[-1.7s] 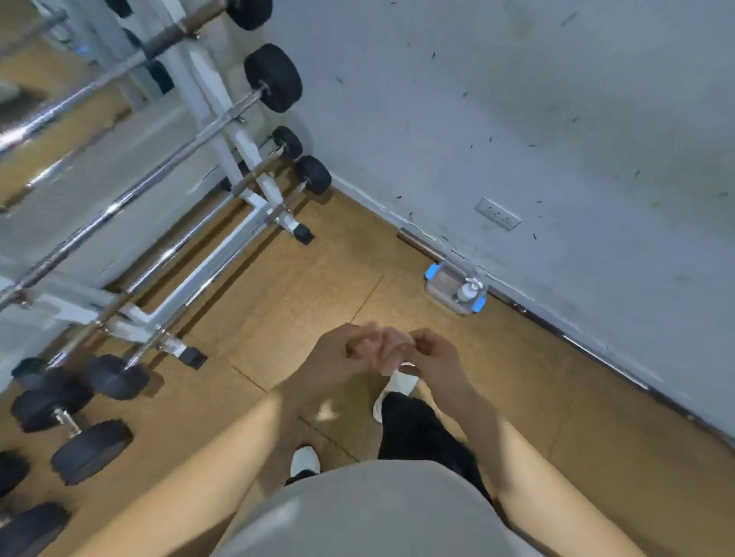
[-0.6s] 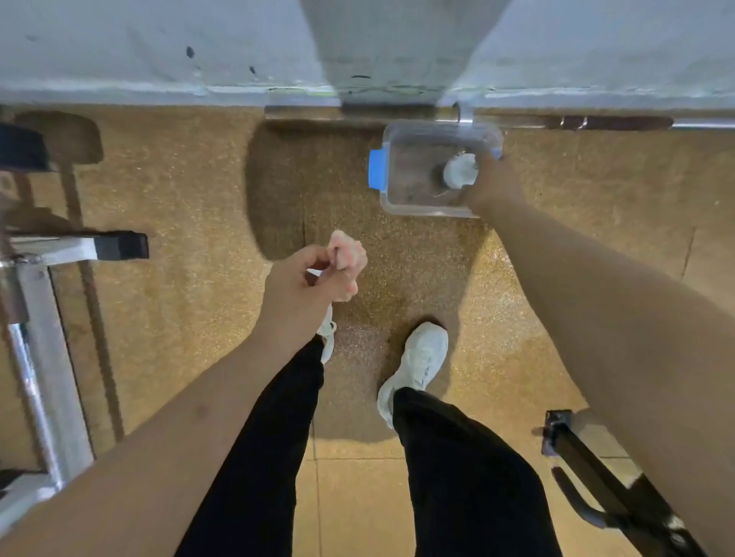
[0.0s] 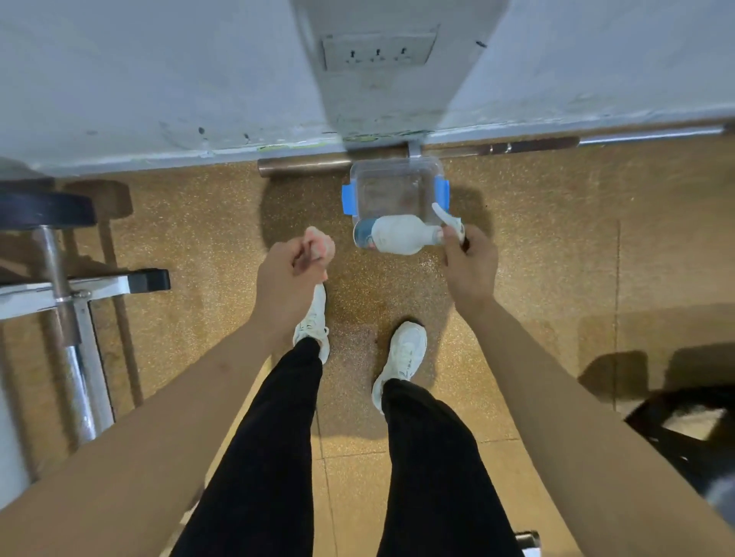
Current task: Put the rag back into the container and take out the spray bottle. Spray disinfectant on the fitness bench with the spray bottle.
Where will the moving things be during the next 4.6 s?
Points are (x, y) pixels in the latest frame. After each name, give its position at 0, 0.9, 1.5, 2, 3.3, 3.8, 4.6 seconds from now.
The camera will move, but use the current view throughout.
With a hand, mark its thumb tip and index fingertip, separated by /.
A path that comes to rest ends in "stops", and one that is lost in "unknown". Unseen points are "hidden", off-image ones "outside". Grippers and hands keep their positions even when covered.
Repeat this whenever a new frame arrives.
white spray bottle with teal label: (405, 234) hidden hidden hidden outside outside outside
small pink rag: (318, 247) hidden hidden outside outside outside outside

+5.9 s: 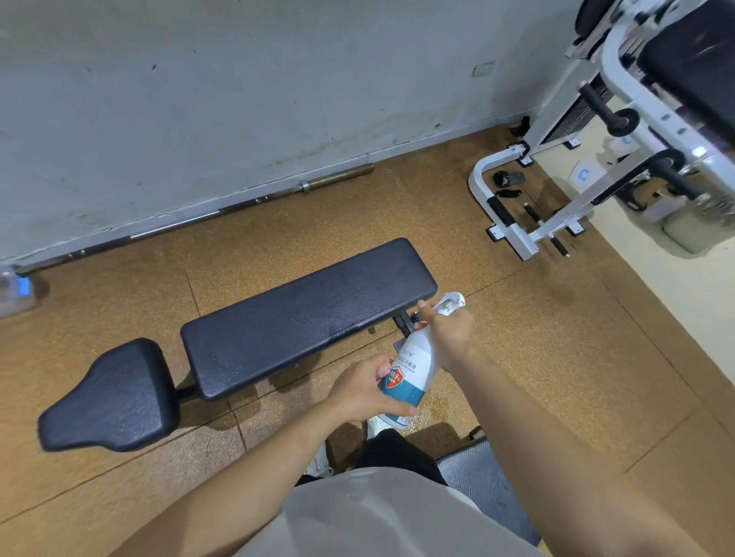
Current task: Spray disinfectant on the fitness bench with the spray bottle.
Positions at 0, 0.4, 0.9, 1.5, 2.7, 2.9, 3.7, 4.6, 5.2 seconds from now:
white spray bottle with teal label: (413, 364) (343, 380) (227, 426) (177, 441) (479, 308) (492, 293) (486, 211) (564, 271) outside
small pink rag: (382, 370) (311, 395) (212, 464) (173, 481) (455, 318) (470, 302) (473, 227) (582, 289) outside
left hand: (418, 414)/(398, 382) (353, 428)/(333, 395) (272, 461)/(233, 447) (234, 462)/(192, 462) (496, 346)/(467, 327) (510, 325)/(482, 308) (513, 233)/(482, 230) (600, 256)/(567, 278) outside
right hand: (419, 306)/(429, 314) (334, 318)/(349, 318) (172, 390)/(186, 377) (95, 429)/(119, 411) (463, 261)/(475, 262) (477, 248)/(488, 250) (451, 182)/(459, 180) (525, 283)/(517, 275) (724, 441)/(719, 427)

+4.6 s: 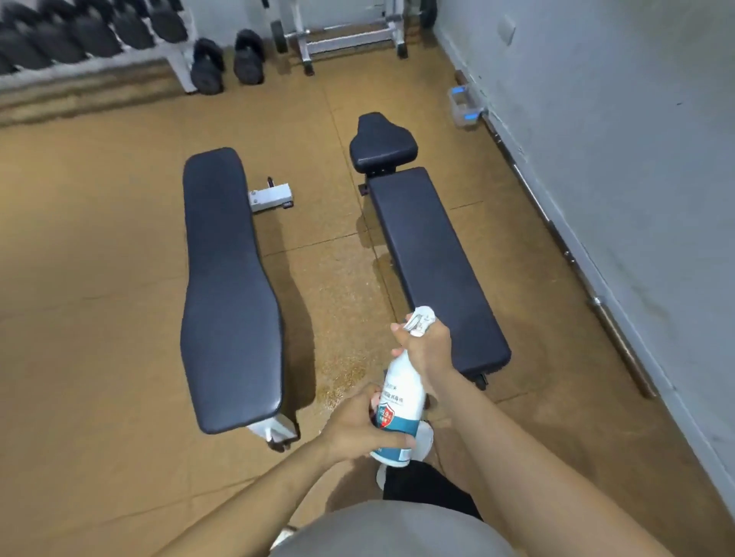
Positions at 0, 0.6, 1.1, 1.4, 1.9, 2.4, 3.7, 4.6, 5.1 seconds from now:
white spray bottle with teal label: (402, 392) outside outside (90, 518) (105, 457) (10, 432) (24, 233) outside (44, 133)
small pink rag: (374, 402) outside outside (46, 547) (67, 478) outside (7, 232) outside (26, 127)
left hand: (413, 443)/(395, 403) outside outside outside/(77, 548) (85, 523)/(93, 479) outside/(4, 442) outside/(15, 242) outside (8, 143)/(34, 138)
right hand: (392, 328)/(405, 328) (162, 481)/(175, 488) (101, 481)/(115, 478) (92, 439)/(109, 435) (119, 392)/(128, 395) (47, 362)/(46, 375) (55, 193)/(59, 197) (33, 125)/(39, 132) (78, 113)/(79, 115)

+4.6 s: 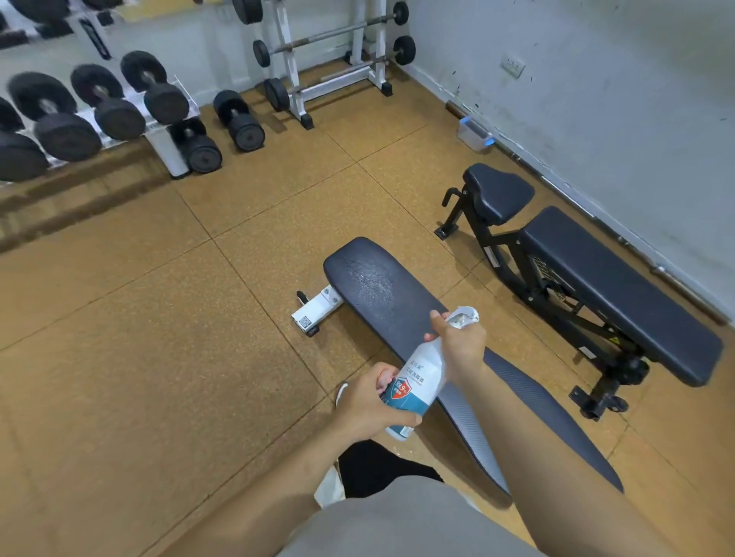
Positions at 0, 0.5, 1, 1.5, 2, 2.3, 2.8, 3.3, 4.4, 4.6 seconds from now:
white spray bottle with teal label: (421, 376) (373, 315) (345, 303) (374, 328) (490, 439) (560, 509) outside (567, 519) (299, 259) (283, 234)
small pink rag: (386, 378) (343, 317) (317, 294) (343, 313) (463, 413) (532, 475) outside (536, 484) (267, 251) (250, 226)
left hand: (421, 421)/(401, 380) (367, 350)/(354, 326) (326, 331)/(327, 307) (344, 354)/(349, 328) (465, 474)/(461, 429) (536, 547)/(526, 491) outside (536, 549)/(539, 503) (271, 280)/(283, 264) (253, 252)/(265, 238)
right hand: (432, 315)/(442, 321) (383, 272)/(394, 276) (373, 265)/(378, 275) (412, 292)/(421, 302) (538, 401)/(540, 416) (616, 476)/(620, 493) outside (632, 488)/(639, 503) (333, 217)/(340, 225) (320, 197)/(320, 208)

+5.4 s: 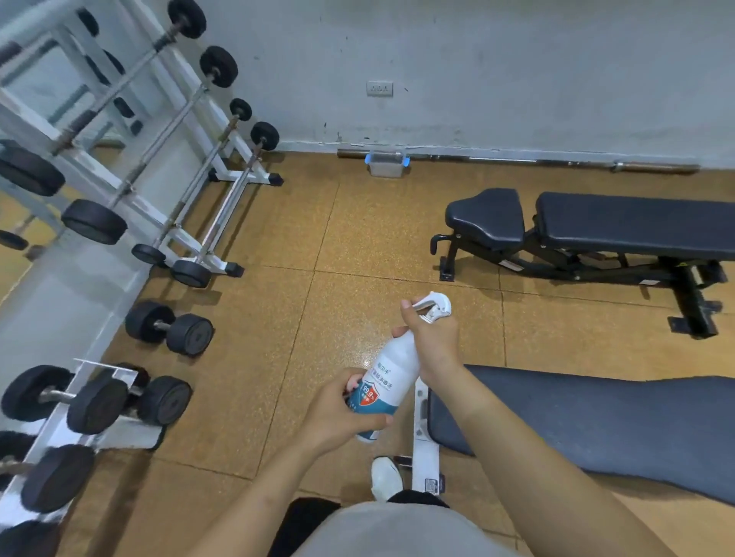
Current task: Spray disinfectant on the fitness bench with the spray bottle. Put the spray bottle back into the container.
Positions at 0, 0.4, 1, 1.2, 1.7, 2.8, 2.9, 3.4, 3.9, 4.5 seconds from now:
white spray bottle with teal label: (390, 371) (391, 281) (433, 188) (449, 177) (482, 149) (395, 41) (392, 39) (397, 50) (406, 117) (391, 123)
small pink rag: (354, 382) (360, 282) (411, 182) (427, 169) (461, 139) (376, 48) (373, 46) (378, 58) (375, 118) (377, 114)
left hand: (389, 425)/(374, 386) (381, 311)/(379, 290) (414, 201)/(422, 196) (431, 185)/(437, 181) (461, 152)/(469, 153) (385, 53)/(386, 51) (382, 52)/(382, 48) (375, 55)/(377, 58) (375, 115)/(375, 119) (388, 108)/(393, 108)
right hand: (401, 306)/(410, 306) (405, 241)/(421, 233) (464, 162)/(476, 161) (478, 157)/(489, 157) (514, 136)/(521, 139) (385, 29)/(401, 47) (382, 31)/(396, 45) (390, 44)/(400, 55) (398, 116)/(409, 120) (389, 133)/(394, 131)

